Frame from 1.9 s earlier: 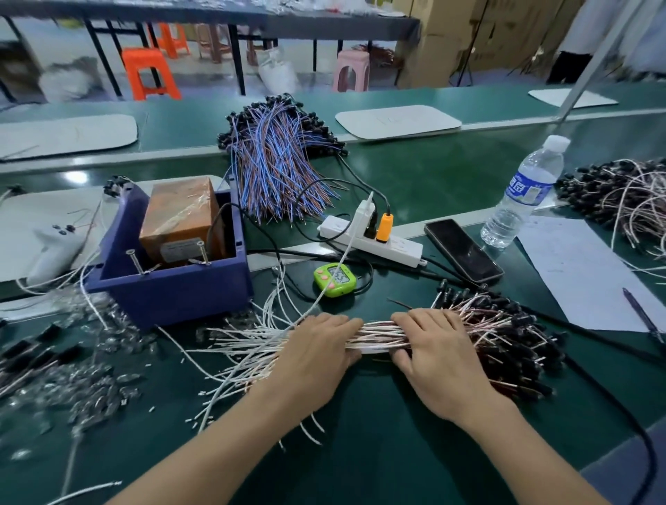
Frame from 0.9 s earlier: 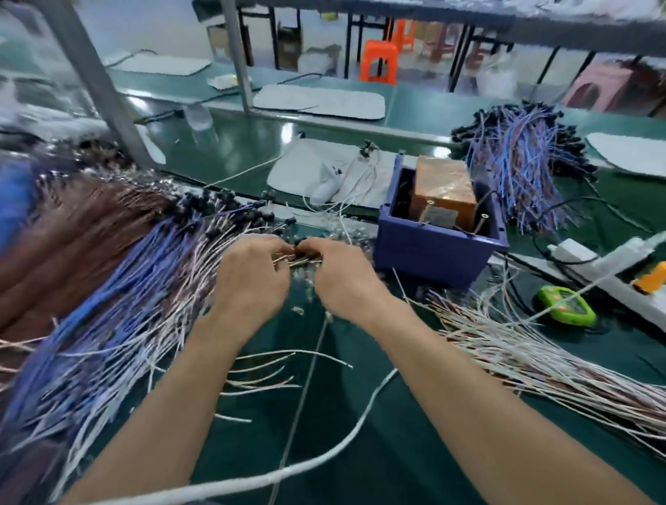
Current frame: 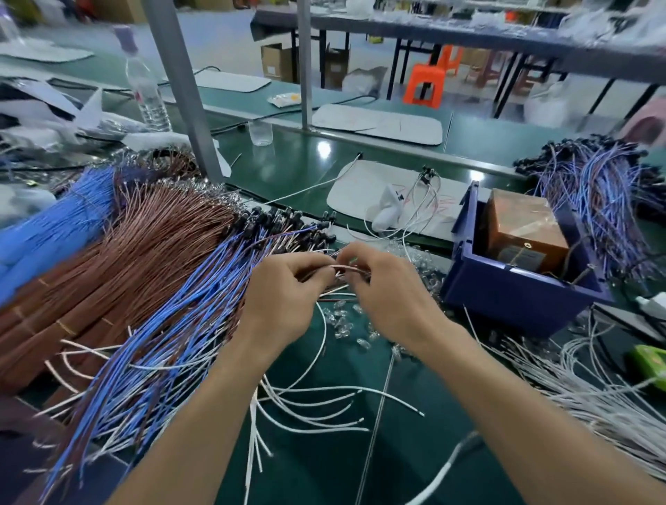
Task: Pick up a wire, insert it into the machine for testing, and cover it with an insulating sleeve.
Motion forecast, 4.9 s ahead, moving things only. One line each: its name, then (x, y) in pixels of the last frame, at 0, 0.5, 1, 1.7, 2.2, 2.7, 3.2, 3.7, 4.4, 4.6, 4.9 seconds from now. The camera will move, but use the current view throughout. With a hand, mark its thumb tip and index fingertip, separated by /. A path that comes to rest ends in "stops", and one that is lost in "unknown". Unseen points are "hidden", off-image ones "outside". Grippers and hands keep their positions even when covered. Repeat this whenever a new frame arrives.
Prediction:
white and brown wire with black socket: (335, 268) (412, 284) (529, 310) (516, 354) (564, 361) (559, 358) (565, 358) (551, 368) (539, 369) (540, 366) (544, 365)
left hand: (331, 272)/(341, 267) (367, 281)/(373, 276) (501, 307)/(521, 292) (520, 363)/(516, 362) (464, 310)/(474, 303) (459, 296)/(463, 292) (441, 286)/(438, 282) (472, 306)/(476, 285) (457, 299)/(456, 286) (455, 299)/(451, 291) (443, 306)/(446, 308)
right hand: (350, 272)/(336, 262) (464, 302)/(450, 306) (550, 326)/(546, 320) (532, 355)/(518, 357) (585, 360)/(569, 362) (564, 361)/(555, 368) (580, 361)/(569, 367) (560, 364)/(552, 376) (544, 370)/(539, 379) (546, 368)/(538, 378) (548, 363)/(543, 377)

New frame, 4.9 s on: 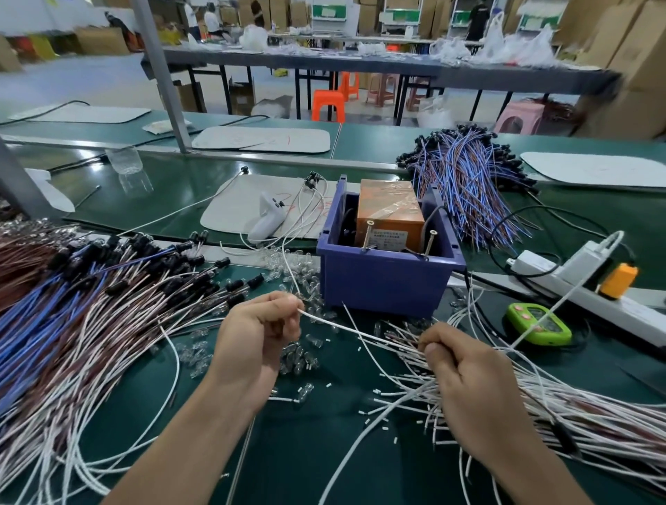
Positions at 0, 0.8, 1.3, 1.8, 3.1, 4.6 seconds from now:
white and brown wire with black socket: (414, 349) (414, 352) (412, 352) (415, 350) (453, 297) (457, 293)
left hand: (300, 309)/(300, 309) (296, 299)/(309, 299) (290, 294)/(295, 293) (306, 298)/(306, 288) (359, 257)/(356, 247) (345, 250)/(350, 258)
right hand: (426, 345)/(419, 361) (428, 348)/(419, 358) (419, 347)/(412, 356) (426, 343)/(415, 352) (459, 253)/(464, 263) (453, 249)/(459, 263)

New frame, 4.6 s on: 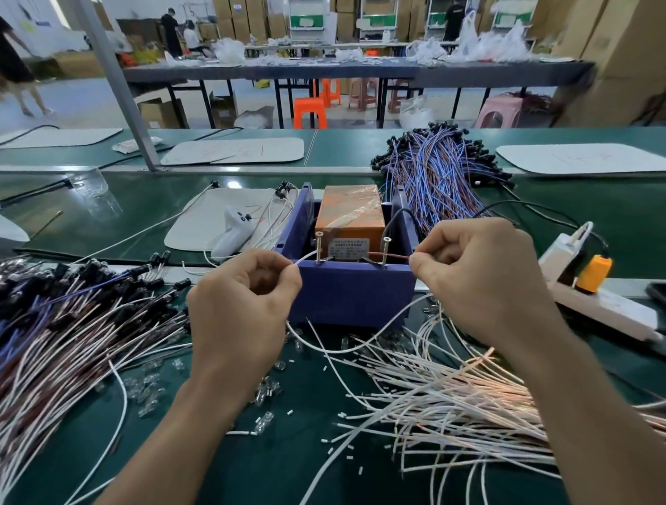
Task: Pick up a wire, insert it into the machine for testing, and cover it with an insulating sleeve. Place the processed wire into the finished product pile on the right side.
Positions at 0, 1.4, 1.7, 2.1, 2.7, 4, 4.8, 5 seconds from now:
white and brown wire with black socket: (414, 304) (625, 430) (594, 414) hidden hidden hidden hidden hidden
white and brown wire with black socket: hidden hidden hidden hidden hidden (86, 280) (362, 308) (371, 325)
left hand: (296, 265)/(298, 274) (495, 377)/(506, 393) (483, 360)/(497, 375) (429, 354)/(433, 358) (99, 379)/(111, 356) (67, 308)/(72, 293) (336, 312)/(340, 301) (330, 324)/(332, 316)
right hand: (410, 256)/(415, 271) (635, 438)/(622, 434) (625, 441)/(599, 396) (456, 348)/(423, 337) (185, 367)/(137, 352) (123, 267)/(121, 281) (378, 308)/(384, 324) (391, 324)/(404, 348)

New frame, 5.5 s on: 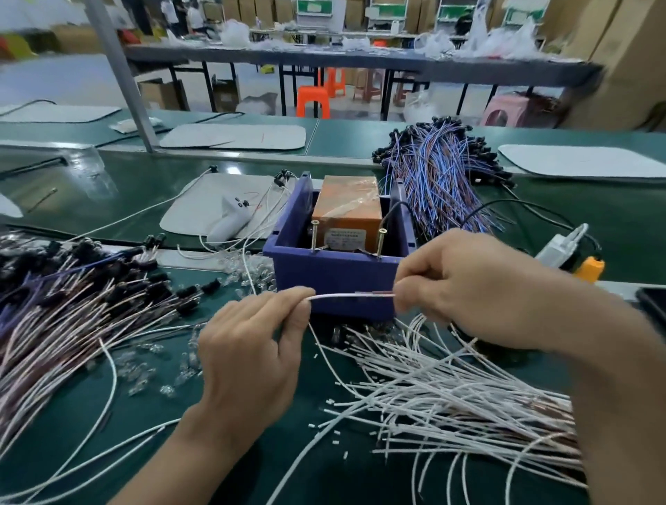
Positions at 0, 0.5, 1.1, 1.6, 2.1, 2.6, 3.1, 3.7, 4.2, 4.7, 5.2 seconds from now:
white and brown wire with black socket: (375, 295) (452, 314) (432, 320) (398, 352) (416, 344) (413, 352) (415, 336) (406, 325) (425, 339) (638, 425) (571, 408)
left hand: (303, 296)/(307, 289) (267, 290)/(276, 282) (229, 266)/(240, 272) (242, 278)/(238, 268) (255, 292)/(272, 282) (301, 287)/(293, 283) (303, 268)/(301, 261) (289, 247)/(291, 263) (296, 244)/(300, 259) (455, 397)/(466, 393) (471, 394)/(457, 401)
right hand: (391, 286)/(391, 305) (470, 313)/(490, 345) (450, 323)/(469, 350) (416, 344)/(432, 371) (414, 260)/(415, 285) (406, 249)/(416, 258) (403, 242)/(411, 254) (403, 243)/(412, 256) (444, 309)/(438, 309) outside (662, 459)/(660, 449)

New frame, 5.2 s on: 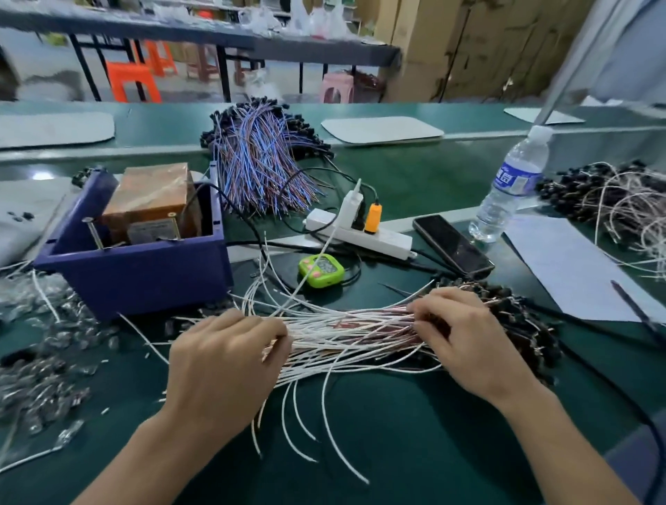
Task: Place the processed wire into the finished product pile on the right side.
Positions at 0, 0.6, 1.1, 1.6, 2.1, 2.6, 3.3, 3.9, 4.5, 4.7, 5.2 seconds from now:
white and brown wire with black socket: (359, 313) (405, 299) (409, 289) hidden hidden hidden hidden hidden hidden hidden hidden
left hand: (287, 331)/(279, 341) (278, 331)/(279, 332) (273, 321)/(273, 325) (311, 354)/(305, 308) (382, 374)/(385, 284) (364, 343)/(363, 296) (374, 358)/(369, 288) (391, 342)/(392, 296) (392, 340)/(392, 293) (396, 342)/(395, 297) (355, 344)/(345, 310)
right hand: (415, 326)/(414, 320) (542, 317)/(500, 281) (533, 287)/(518, 267) (445, 332)/(440, 287) (463, 319)/(451, 304) (476, 317)/(458, 298) (504, 285)/(493, 272) (476, 276)/(440, 283) (446, 287)/(439, 291) (446, 301)/(436, 310) (344, 307)/(328, 301)

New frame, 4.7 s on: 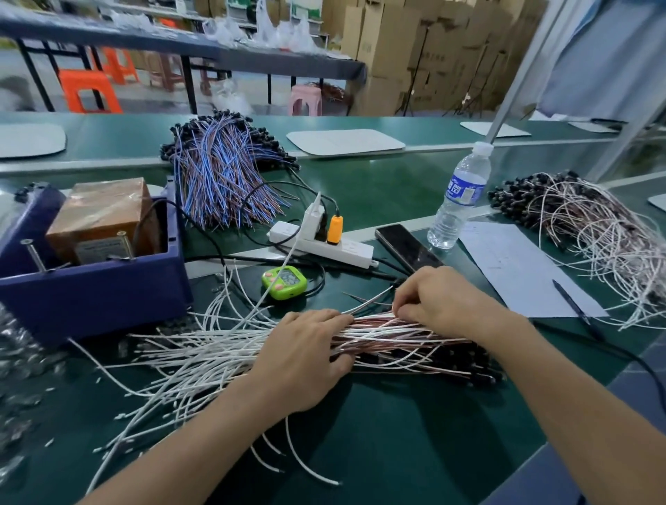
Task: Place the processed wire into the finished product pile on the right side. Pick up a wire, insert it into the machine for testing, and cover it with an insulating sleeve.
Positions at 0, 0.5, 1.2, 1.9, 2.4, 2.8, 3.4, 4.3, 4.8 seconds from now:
white and brown wire with black socket: hidden hidden hidden hidden outside outside outside (67, 329) (98, 324)
left hand: (356, 349)/(355, 305) (316, 354)/(307, 321) (1, 358)/(18, 346) outside outside outside outside outside unknown
right hand: (403, 307)/(393, 316) (305, 318)/(290, 313) (18, 353)/outside outside outside outside outside (100, 310)/(80, 318) (131, 313)/(116, 318)

